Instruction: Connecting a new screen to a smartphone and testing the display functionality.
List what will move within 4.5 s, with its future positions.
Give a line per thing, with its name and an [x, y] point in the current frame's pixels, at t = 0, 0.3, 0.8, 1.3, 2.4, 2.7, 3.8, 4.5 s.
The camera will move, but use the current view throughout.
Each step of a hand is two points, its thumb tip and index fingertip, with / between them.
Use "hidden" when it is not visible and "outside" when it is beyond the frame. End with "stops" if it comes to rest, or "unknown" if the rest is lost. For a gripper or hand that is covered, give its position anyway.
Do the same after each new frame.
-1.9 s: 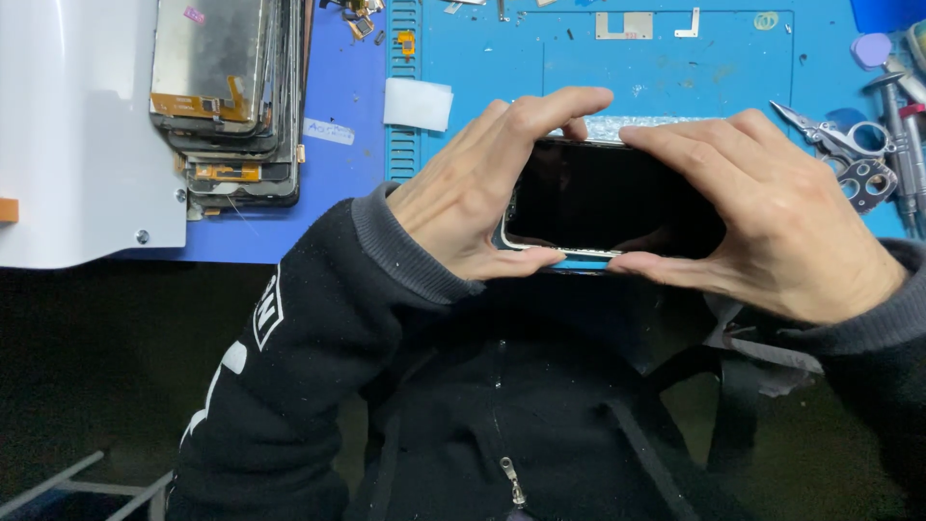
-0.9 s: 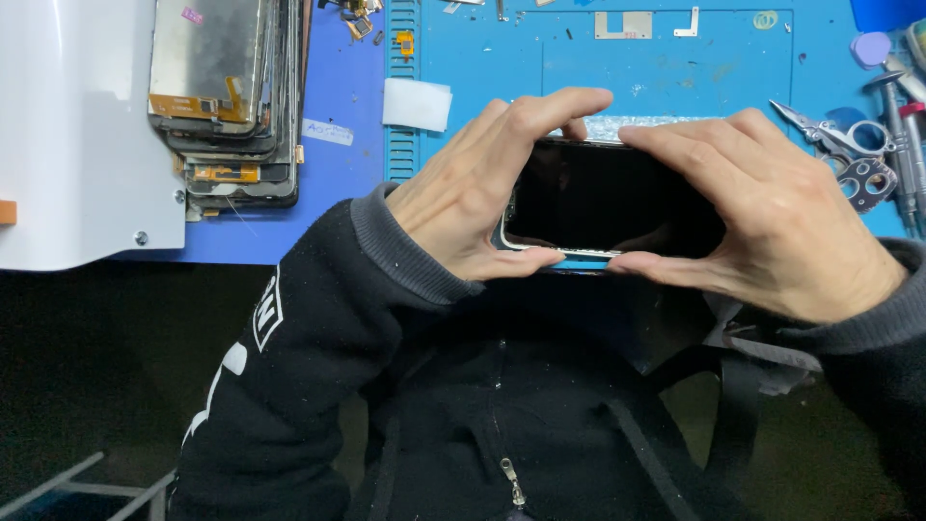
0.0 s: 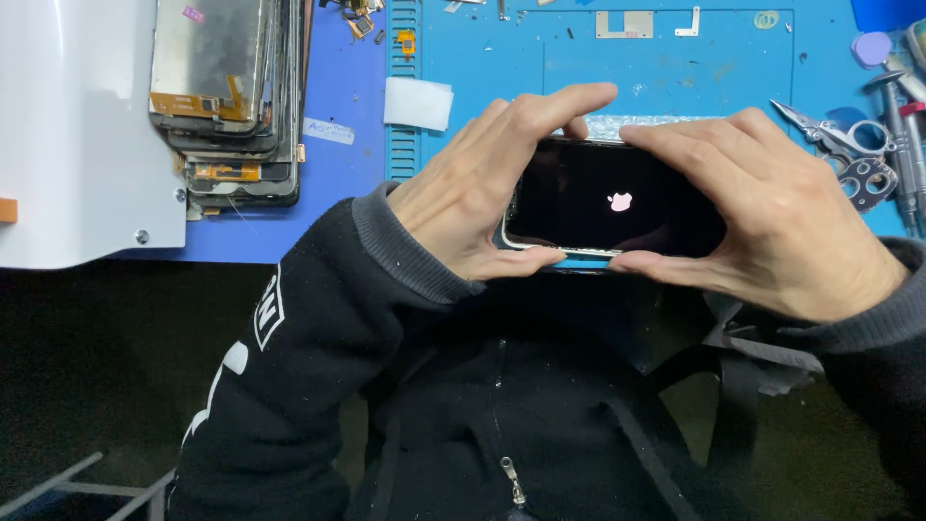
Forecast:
left hand: [554, 258]/[588, 99] [553, 258]/[584, 99] [550, 255]/[578, 98] [549, 251]/[561, 85] [553, 254]/[569, 89] [548, 248]/[566, 88] [523, 236]/[530, 88] [531, 253]/[509, 83]
right hand: [634, 261]/[636, 131] [633, 260]/[637, 130] [676, 269]/[726, 99] [838, 266]/[725, 100] [822, 260]/[713, 118] [805, 255]/[707, 121] [675, 272]/[721, 112] [661, 262]/[725, 111]

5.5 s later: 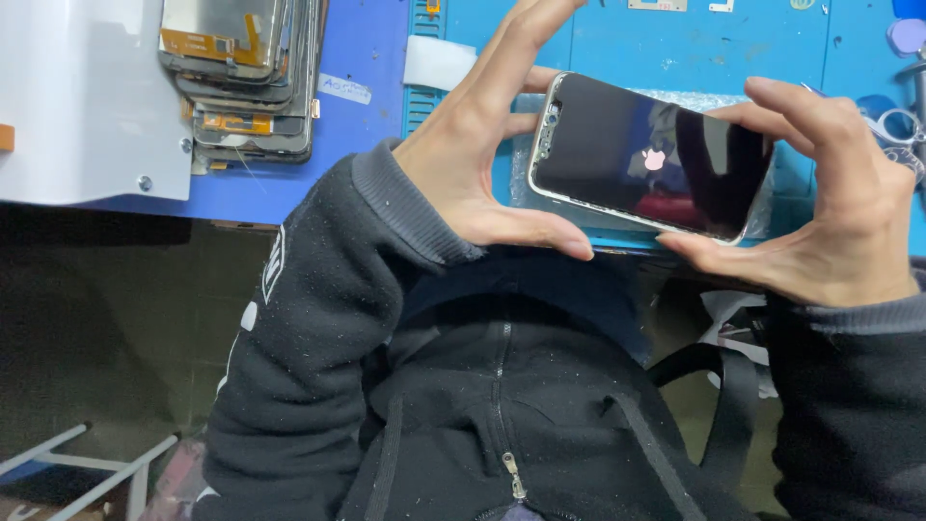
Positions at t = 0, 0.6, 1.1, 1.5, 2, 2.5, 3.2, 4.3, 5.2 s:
smartphone with black screen and silver edges: [653, 159] [656, 158] [667, 153] [671, 152] [671, 156] [670, 153] [687, 150] [676, 59] [666, 115]
left hand: [550, 249]/[561, 34] [541, 238]/[556, 44] [538, 240]/[542, 43] [539, 242]/[548, 37] [538, 244]/[548, 44] [536, 242]/[552, 51] [577, 221]/[592, 40] [489, 17]/[697, 1] outside/[767, 11]
right hand: [674, 232]/[759, 82] [682, 237]/[772, 77] [691, 239]/[779, 73] [702, 237]/[773, 71] [701, 242]/[775, 81] [703, 243]/[768, 92] [695, 223]/[835, 76] [629, 193]/[893, 23] outside/[872, 109]

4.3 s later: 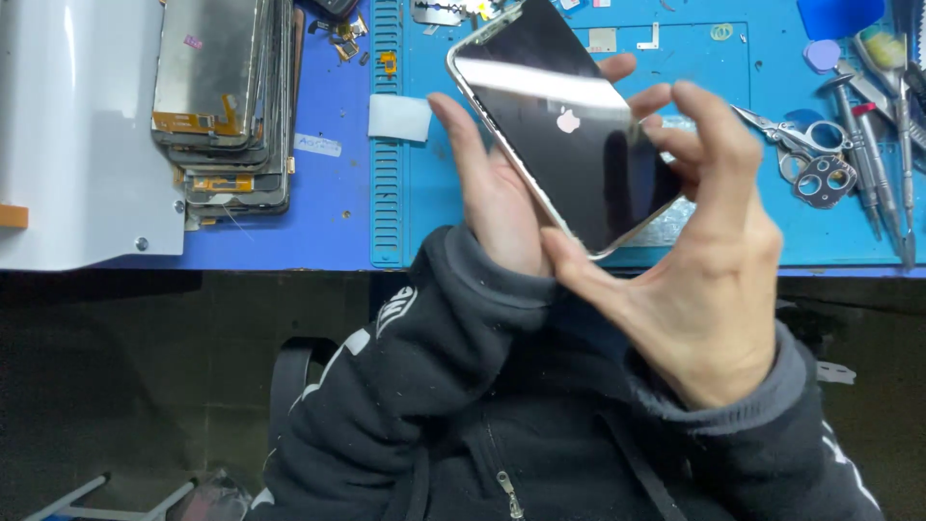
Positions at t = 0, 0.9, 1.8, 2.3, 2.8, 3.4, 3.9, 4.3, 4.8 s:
smartphone with black screen and silver edges: [567, 120] [579, 161] [603, 157] [598, 160] [600, 161] [604, 160] [603, 162] [604, 162] [600, 155]
left hand: [422, 100]/[588, 72] [487, 74]/[642, 75] [515, 48]/[672, 66] [511, 50]/[674, 79] [514, 50]/[675, 81] [518, 49]/[677, 65] [519, 50]/[674, 67] [521, 52]/[675, 70] [518, 54]/[666, 76]
right hand: [551, 229]/[690, 90] [839, 147]/[750, 140] [710, 141]/[713, 141] [705, 142]/[709, 142] [709, 144]/[714, 141] [714, 142]/[721, 137] [712, 146]/[719, 140] [712, 143]/[717, 142] [704, 136]/[711, 136]

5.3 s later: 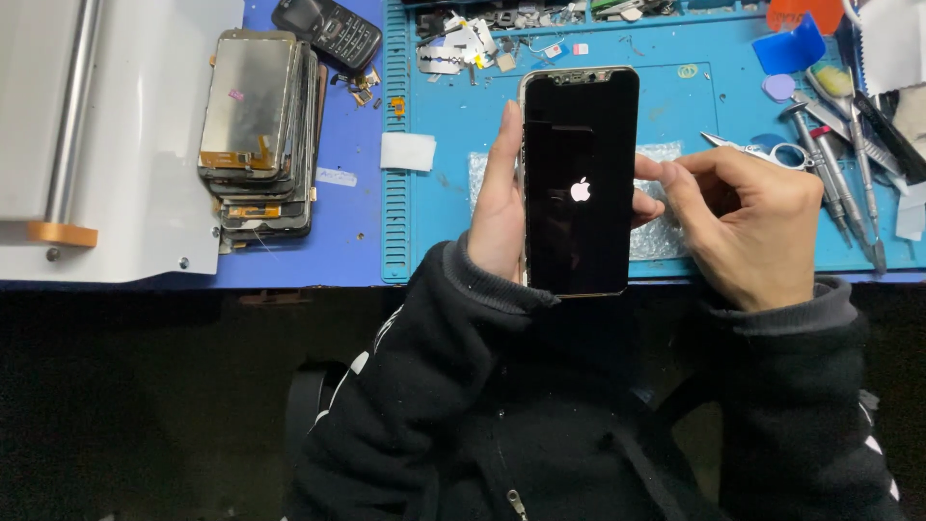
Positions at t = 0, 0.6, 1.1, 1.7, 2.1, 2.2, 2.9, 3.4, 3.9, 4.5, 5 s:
left hand: [504, 108]/[628, 127] [503, 113]/[620, 131] [503, 118]/[622, 136] [494, 122]/[608, 152] [497, 128]/[610, 148] [498, 130]/[611, 149] [493, 127]/[614, 150] [503, 132]/[615, 159] [494, 129]/[605, 146] [495, 129]/[600, 131] [495, 130]/[603, 134]
right hand: [671, 165]/[676, 177] [666, 166]/[672, 181] [665, 169]/[670, 176] [660, 168]/[665, 182] [660, 171]/[665, 180] [660, 172]/[666, 180] [659, 175]/[663, 178] [662, 175]/[666, 179] [660, 175]/[667, 180] [712, 203]/[712, 187] [573, 383]/[580, 289]

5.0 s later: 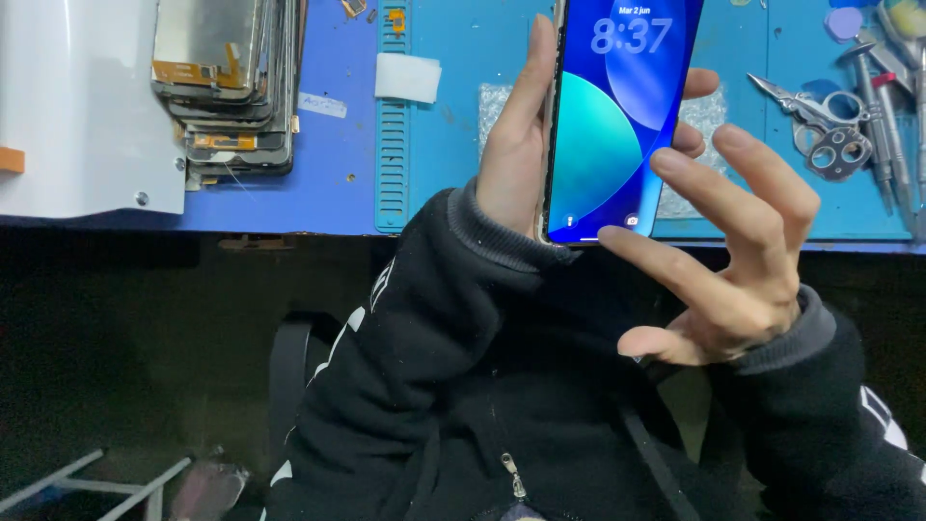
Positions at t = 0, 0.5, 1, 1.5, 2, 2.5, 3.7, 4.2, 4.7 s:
smartphone with black screen and silver edges: [616, 119] [625, 114] [624, 111] [625, 108] [626, 107] [629, 108] [628, 104] [631, 111] [634, 113]
right hand: [601, 348]/[613, 241] [685, 220]/[696, 81] [759, 153]/[769, 70] [738, 142]/[746, 93] [642, 203]/[670, 138] [597, 259]/[612, 167] [652, 253]/[663, 182] [600, 268]/[607, 185] [674, 137]/[717, 35]

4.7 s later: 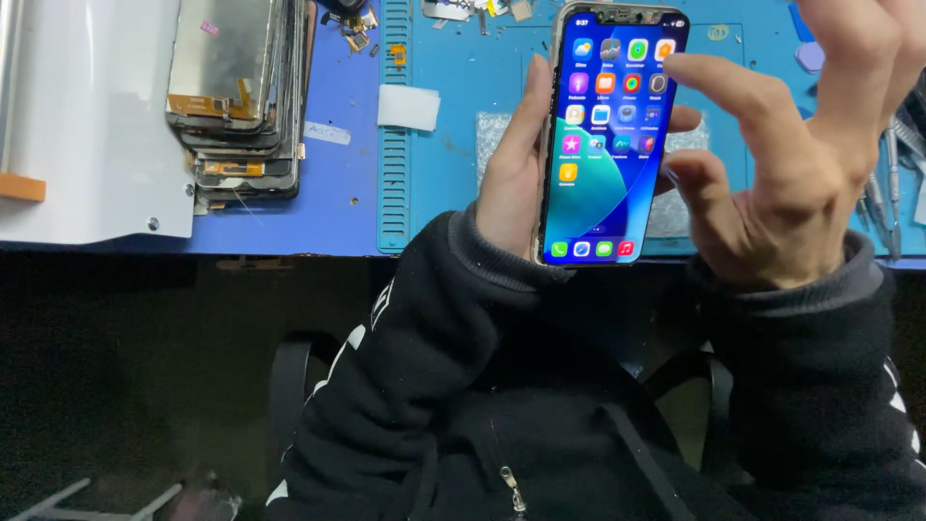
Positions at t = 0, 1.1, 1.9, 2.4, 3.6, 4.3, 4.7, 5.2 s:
right hand: [647, 161]/[682, 70] [633, 268]/[646, 203] [740, 193]/[728, 121] [741, 169]/[721, 110] [630, 254]/[625, 163] [703, 189]/[753, 71] [689, 219]/[718, 127] [692, 213]/[709, 132]

